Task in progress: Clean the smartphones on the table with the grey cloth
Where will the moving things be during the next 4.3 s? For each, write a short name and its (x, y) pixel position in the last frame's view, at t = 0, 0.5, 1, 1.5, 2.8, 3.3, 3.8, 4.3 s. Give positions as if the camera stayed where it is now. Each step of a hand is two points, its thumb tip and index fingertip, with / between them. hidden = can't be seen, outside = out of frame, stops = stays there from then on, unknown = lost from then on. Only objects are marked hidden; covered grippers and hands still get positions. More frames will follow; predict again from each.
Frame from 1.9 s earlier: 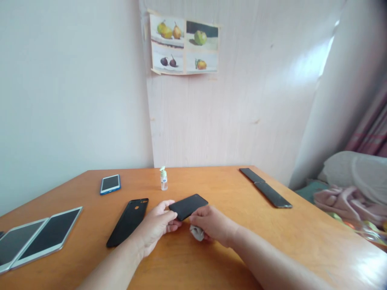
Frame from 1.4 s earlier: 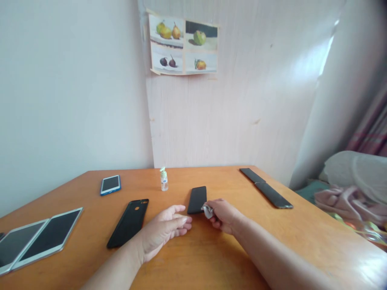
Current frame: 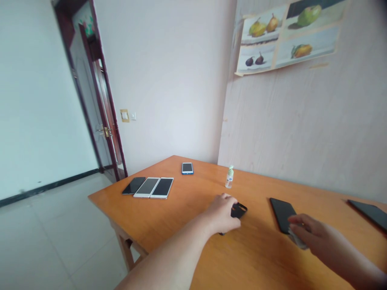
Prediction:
black phone case: (233, 216) (259, 241) (263, 235) (257, 234) stops
grey cloth: (297, 238) (285, 229) (277, 234) (251, 232) (270, 229) (277, 233) (281, 238) (277, 236)
left hand: (240, 225)/(240, 206) (255, 239)/(246, 211) (262, 262)/(256, 218) (252, 260)/(250, 224) (251, 260)/(249, 227) (252, 260)/(250, 227) (248, 257)/(248, 228) (246, 255)/(247, 226)
right hand: (292, 227)/(290, 225) (282, 220)/(282, 225) (279, 228)/(278, 227) (259, 235)/(251, 235) (272, 230)/(271, 233) (281, 234)/(277, 235) (286, 241)/(281, 241) (285, 239)/(277, 240)

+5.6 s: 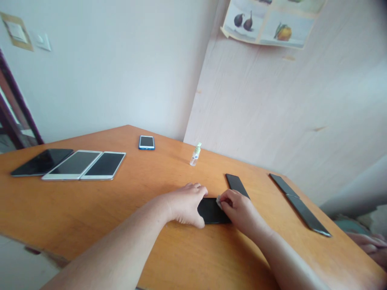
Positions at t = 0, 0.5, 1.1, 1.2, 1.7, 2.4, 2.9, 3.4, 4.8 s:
black phone case: (217, 211) (221, 210) (219, 209) (219, 209) (199, 214) (198, 215) (196, 213) (196, 214) (206, 203)
grey cloth: (220, 202) (201, 210) (234, 202) (237, 201) (234, 203) (193, 214) hidden hidden (209, 201)
left hand: (203, 226)/(208, 200) (203, 226)/(210, 197) (201, 224)/(207, 194) (201, 224)/(207, 195) (195, 243)/(187, 214) (200, 248)/(196, 206) (200, 250)/(195, 201) (199, 250)/(192, 196) (194, 180)/(196, 172)
right hand: (225, 202)/(223, 204) (210, 210)/(200, 209) (241, 194)/(240, 191) (241, 192)/(240, 190) (235, 193)/(233, 191) (203, 221)/(201, 223) (199, 224)/(196, 227) (198, 224)/(193, 225) (219, 207)/(212, 205)

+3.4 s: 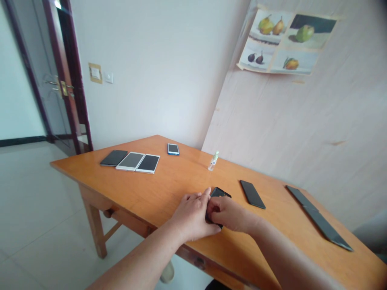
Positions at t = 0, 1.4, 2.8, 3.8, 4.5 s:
black phone case: (216, 203) (223, 200) (231, 202) stops
grey cloth: hidden (225, 199) (238, 196) (226, 198) (243, 197)
left hand: (219, 229)/(213, 190) (213, 180)/(214, 174) (227, 216)/(225, 185) (226, 215)/(226, 190) (226, 215)/(226, 193)
right hand: (217, 214)/(213, 214) (235, 205)/(228, 202) (239, 196)/(237, 197) (232, 198)/(227, 197) (245, 199)/(241, 199)

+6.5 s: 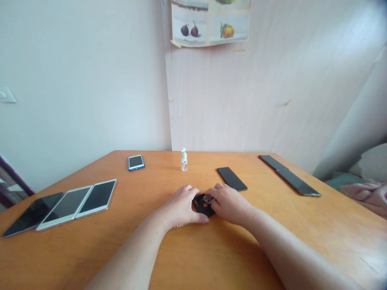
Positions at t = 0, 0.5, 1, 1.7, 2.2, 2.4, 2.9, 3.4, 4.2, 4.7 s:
black phone case: (209, 203) (213, 201) (211, 202) (211, 200) (215, 198) (210, 203) (211, 201) (212, 201) (209, 200) (213, 199)
grey cloth: (208, 198) (223, 192) (221, 197) (208, 203) (207, 196) (207, 194) (214, 190) (220, 188) (204, 201) (210, 200)
left hand: (208, 223)/(203, 200) (208, 222)/(203, 200) (208, 222)/(203, 199) (207, 222)/(203, 201) (207, 221)/(203, 195) (207, 222)/(202, 192) (206, 221)/(202, 192) (206, 221)/(201, 194) (206, 222)/(202, 198) (206, 221)/(203, 197)
right hand: (217, 198)/(211, 196) (223, 190)/(226, 194) (224, 199)/(223, 199) (209, 207)/(208, 206) (202, 202)/(199, 203) (209, 194)/(208, 196) (218, 191)/(217, 192) (226, 189)/(225, 191) (212, 200)/(205, 201) (207, 204)/(198, 205)

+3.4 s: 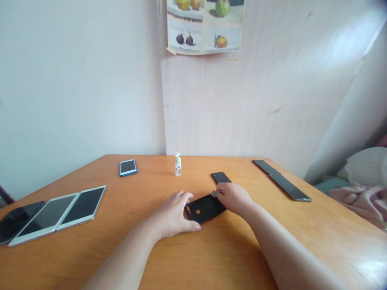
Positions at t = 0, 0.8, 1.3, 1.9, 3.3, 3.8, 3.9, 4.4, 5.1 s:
black phone case: (206, 208) (203, 208) (206, 206) (204, 208) (206, 209) (198, 206) (198, 205) (198, 205) (199, 208)
grey cloth: (215, 194) (196, 208) (202, 208) (209, 207) (220, 196) (209, 210) (208, 207) (200, 218) (200, 205)
left hand: (199, 230)/(195, 201) (200, 231)/(196, 205) (200, 230)/(196, 204) (201, 230)/(196, 207) (186, 219)/(193, 202) (183, 201)/(186, 193) (187, 200)/(187, 191) (193, 208)/(188, 191) (191, 209)/(189, 190)
right hand: (220, 195)/(220, 197) (206, 207)/(199, 208) (200, 211)/(192, 212) (216, 207)/(212, 209) (223, 192)/(219, 193) (213, 205)/(209, 204) (210, 202)/(207, 202) (208, 214)/(205, 214) (206, 201)/(207, 203)

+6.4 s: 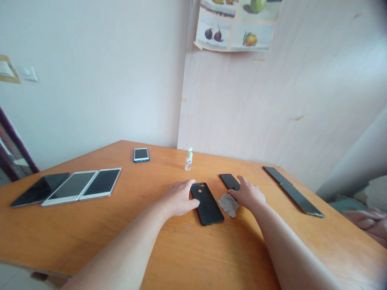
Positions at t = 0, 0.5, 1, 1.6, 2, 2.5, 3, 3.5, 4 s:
black smartphone: (231, 183) (232, 183) (239, 174) (241, 168) (222, 180) (205, 197) (199, 198) (199, 201) (197, 202)
right hand: (230, 189)/(238, 177) (228, 191)/(243, 172) (243, 177)/(242, 173) (243, 176)/(239, 169) (233, 179)/(232, 179) (221, 190)/(217, 187) (216, 193)/(213, 190) stops

